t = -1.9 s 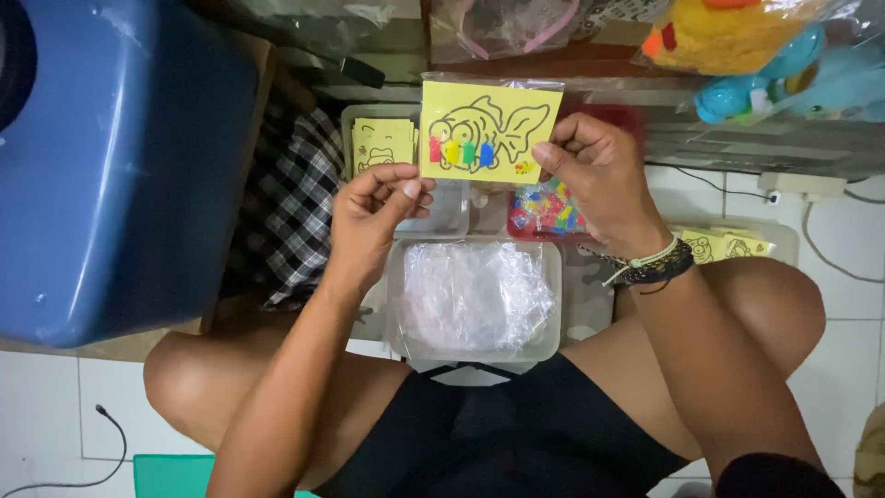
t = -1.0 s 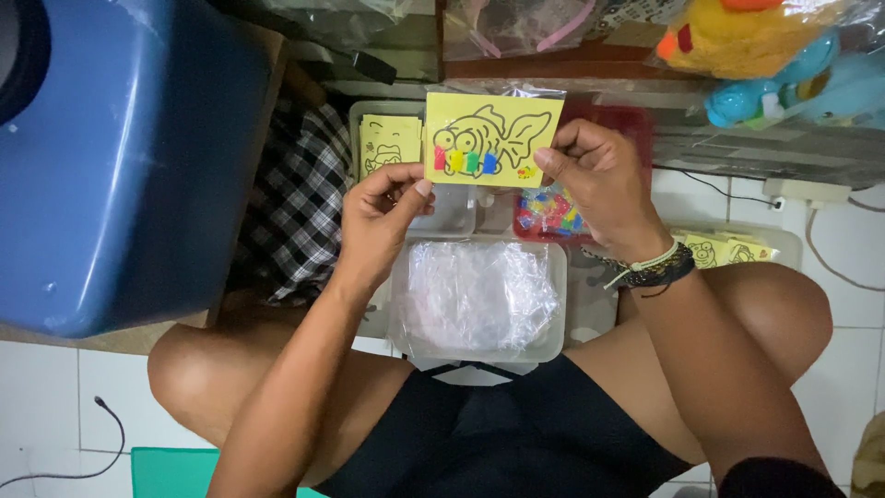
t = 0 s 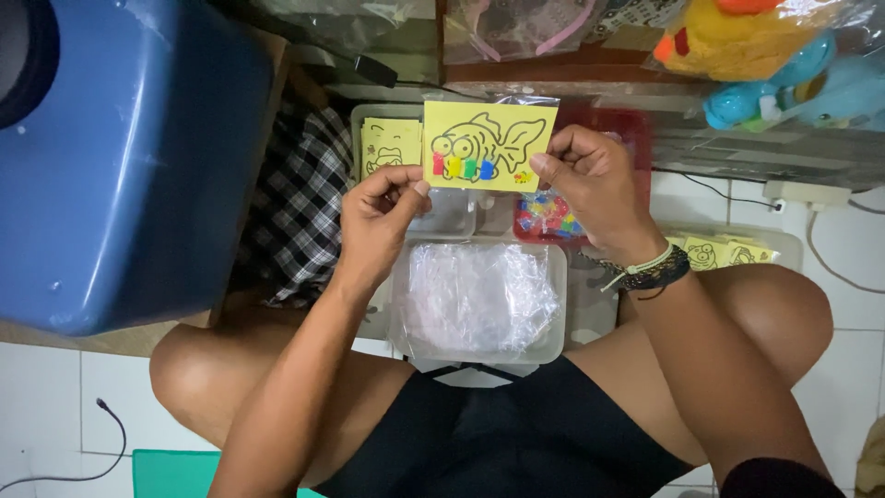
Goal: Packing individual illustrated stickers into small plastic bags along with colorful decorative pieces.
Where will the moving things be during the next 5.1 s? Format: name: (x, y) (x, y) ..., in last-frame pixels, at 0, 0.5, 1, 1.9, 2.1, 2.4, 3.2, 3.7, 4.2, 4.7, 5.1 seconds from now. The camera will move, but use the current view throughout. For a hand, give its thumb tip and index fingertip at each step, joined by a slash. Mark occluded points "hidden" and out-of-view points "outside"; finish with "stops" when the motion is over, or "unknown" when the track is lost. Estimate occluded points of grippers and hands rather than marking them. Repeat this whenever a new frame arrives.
bagged yellow fish sticker with colorful pieces: (488, 145) (485, 146) (485, 148) (463, 160) (462, 156) (469, 148) (456, 225) (466, 214) (466, 208) (463, 206) (478, 190)
left hand: (425, 187)/(425, 174) (425, 186)/(423, 176) (426, 187)/(424, 178) (439, 192)/(434, 175) (442, 193)/(434, 180) (456, 199)/(404, 143) (441, 202)/(440, 177) (437, 197)/(436, 177) (431, 193)/(429, 182) (428, 188)/(428, 180) (441, 209)/(437, 179)
right hand: (530, 159)/(540, 163) (530, 161)/(538, 164) (530, 161)/(538, 163) (507, 182)/(512, 176) (512, 170)/(516, 161) (517, 163)/(521, 153) (490, 199)/(491, 181) (497, 188)/(498, 180) (496, 187)/(499, 179) (494, 188)/(499, 185) (512, 173)/(521, 168)

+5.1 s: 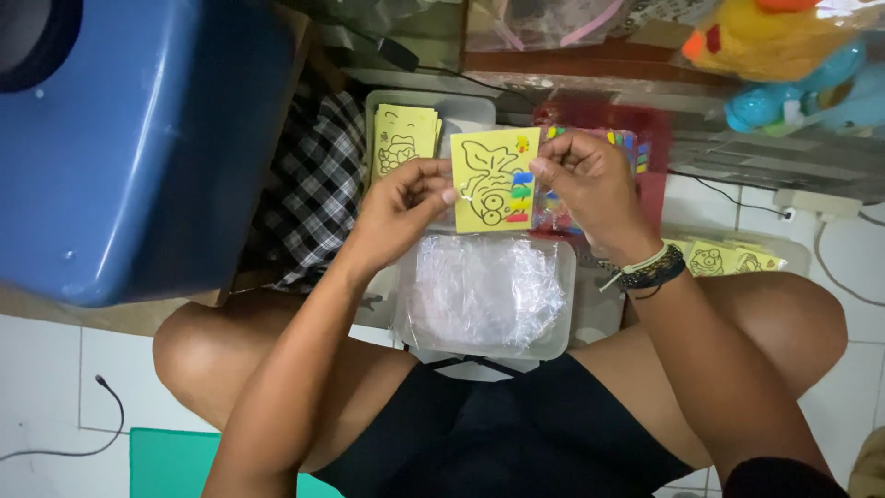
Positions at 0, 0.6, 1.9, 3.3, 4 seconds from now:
bagged yellow fish sticker with colorful pieces: (494, 180) (808, 141) (718, 353) hidden hidden
small clear plastic bag: hidden hidden hidden (490, 167) (455, 209)
left hand: (455, 196)/(453, 167) (452, 276)/(465, 248) (431, 282)/(431, 270) (424, 194)/(423, 168) (440, 199)/(446, 180)
right hand: (529, 165)/(538, 160) outside (710, 381)/(719, 376) (524, 163)/(528, 158) (485, 229)/(479, 210)

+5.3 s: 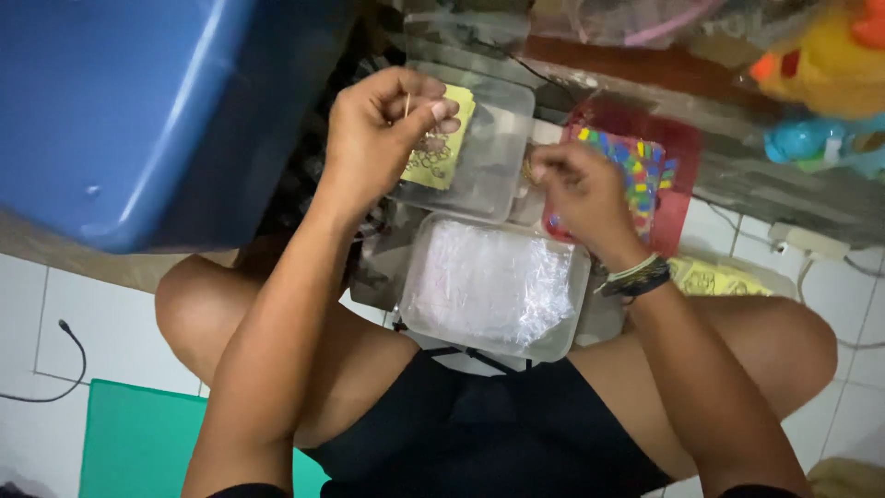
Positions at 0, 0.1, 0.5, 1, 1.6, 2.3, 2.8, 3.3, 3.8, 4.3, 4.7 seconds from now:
yellow flower sticker: (436, 149) (436, 149) (436, 149) (436, 149) (436, 149) (436, 149) (436, 149) (436, 149) (436, 149) (421, 155) (576, 138)
small clear plastic bag: (449, 90) (439, 77) (430, 66) (423, 67) (424, 63) (426, 60) (428, 60) (431, 55) (438, 71) (430, 58) (457, 89)
thin wooden stick: (407, 107) (391, 94) (376, 92) (370, 93) (370, 92) (371, 87) (374, 91) (376, 86) (385, 99) (378, 87) (402, 108)
left hand: (441, 108)/(440, 97) (426, 96)/(425, 88) (408, 97)/(409, 74) (399, 96)/(401, 72) (401, 99)/(402, 74) (405, 91)/(402, 79) (409, 92)/(408, 83) (410, 92)/(407, 76) (414, 103)/(413, 90) (414, 94)/(411, 80) (434, 121)/(433, 107)
right hand: (539, 176)/(534, 160) (503, 185)/(495, 170) (432, 133)/(436, 113) (457, 93)/(449, 107) (443, 123)/(445, 104) (448, 112)/(431, 115) (443, 115)/(440, 89) (439, 141)/(439, 114) (434, 151)/(433, 147) (451, 141)/(435, 125) (589, 171)/(606, 137)

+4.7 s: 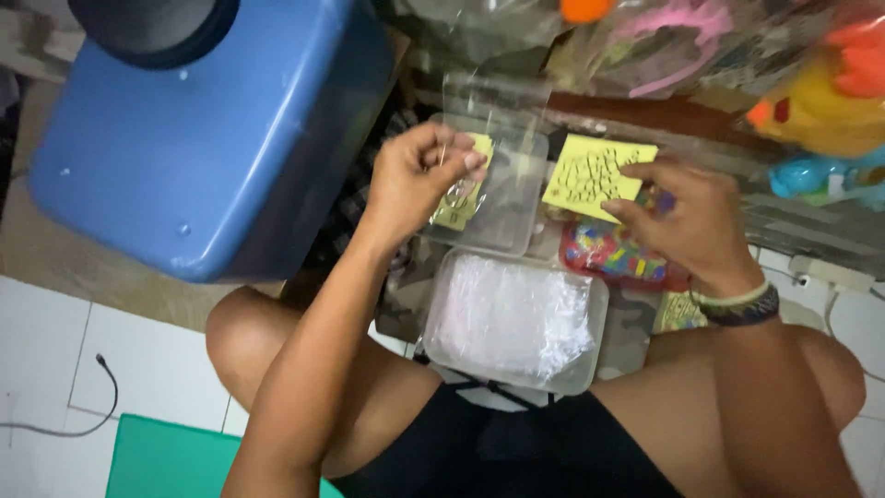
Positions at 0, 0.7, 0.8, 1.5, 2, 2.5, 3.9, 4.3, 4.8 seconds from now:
yellow flower sticker: (599, 177) (787, 160) (754, 167) (673, 198) (614, 240) (616, 231) (600, 205) (625, 224) (614, 226)
small clear plastic bag: (491, 138) (552, 248) (547, 252) (535, 265) (536, 254) (547, 238) (538, 200) (554, 222) (554, 225)
thin wooden stick: (442, 155) (514, 229) (512, 228) (514, 234) hidden hidden hidden hidden hidden
strip of colorful pieces: hidden hidden hidden hidden hidden hidden (644, 179) (644, 172) (584, 204)
left hand: (471, 166)/(470, 154) (536, 239)/(541, 226) (534, 239)/(539, 225) (538, 243)/(540, 231) (531, 234)/(538, 216) (535, 247)/(539, 217) (518, 216)/(518, 208) (531, 234)/(535, 223) (530, 238)/(535, 228)
right hand: (612, 207)/(626, 176) (673, 173)/(676, 168) (661, 178)/(665, 170) (616, 185)/(615, 170) (567, 234)/(566, 216) (584, 213)/(580, 208) (668, 186)/(668, 177) (643, 168)/(650, 154) (593, 204)/(599, 194)

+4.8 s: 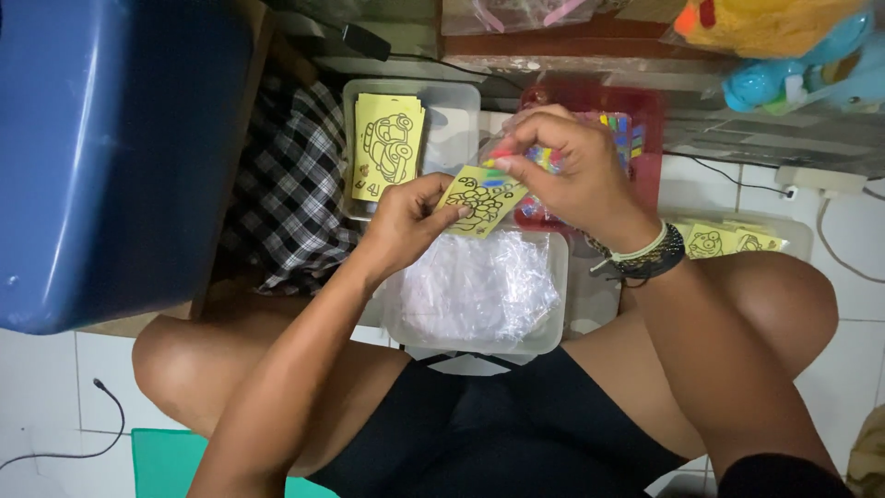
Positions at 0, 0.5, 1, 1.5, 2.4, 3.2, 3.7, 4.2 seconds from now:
yellow flower sticker: (480, 201) (474, 185) (468, 204) (460, 203) (457, 195) (458, 194) (467, 188) (475, 167)
small clear plastic bag: (484, 194) (477, 177) (471, 195) (462, 194) (457, 193) (458, 194) (467, 188) (475, 167)
strip of colorful pieces: (496, 169) (492, 205) (491, 230) (481, 220) (479, 210) (483, 204) (495, 208) (500, 191)
left hand: (460, 213)/(465, 200) (453, 199)/(453, 182) (452, 191)/(452, 185) (440, 172)/(444, 171) (434, 173)/(437, 145) (434, 173)/(429, 171) (436, 183)/(434, 173) (441, 187)/(441, 166)
right hand: (508, 167)/(508, 155) (509, 167)/(520, 108) (504, 155)/(505, 175) (499, 157)/(503, 168) (493, 175)/(485, 144) (493, 169)/(495, 161) (499, 175)/(502, 158) (508, 157)/(515, 152)

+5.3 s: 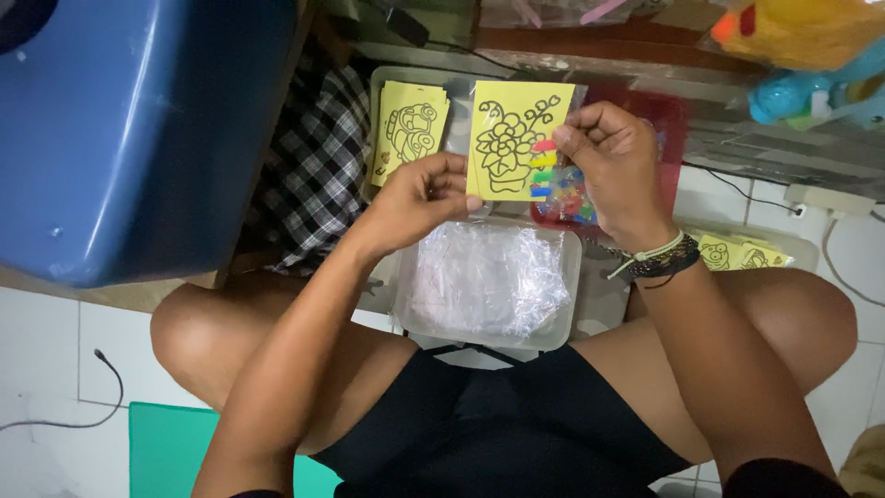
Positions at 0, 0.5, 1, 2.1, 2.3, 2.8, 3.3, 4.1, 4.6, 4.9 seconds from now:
yellow flower sticker: (517, 141) (587, 134) (817, 211) (753, 275) (777, 271) hidden hidden hidden hidden hidden
small clear plastic bag: (520, 141) (587, 134) (817, 211) (753, 275) (777, 271) hidden hidden hidden hidden hidden
strip of colorful pieces: (543, 169) (620, 161) (835, 247) hidden hidden hidden hidden hidden hidden hidden
small clear plastic bag: hidden hidden hidden hidden (485, 247) (483, 246) (460, 158) (500, 178) (472, 177) (368, 95)
left hand: (474, 204)/(477, 172) (466, 248)/(475, 221) (450, 275)/(473, 236) (443, 260)/(445, 251) (470, 264)/(475, 260) (460, 230)/(465, 234) (410, 130)/(412, 129) (468, 205)/(475, 192) (451, 178)/(452, 160) (375, 107)/(371, 94)
right hand: (557, 129)/(564, 130) (622, 135)/(626, 122) (867, 235)/(864, 232) (764, 295)/(777, 292) (754, 310)/(763, 301) (580, 232)/(597, 127) (504, 144)/(509, 129) (529, 137)/(530, 112) (500, 189)/(499, 145) (490, 181)/(479, 166)

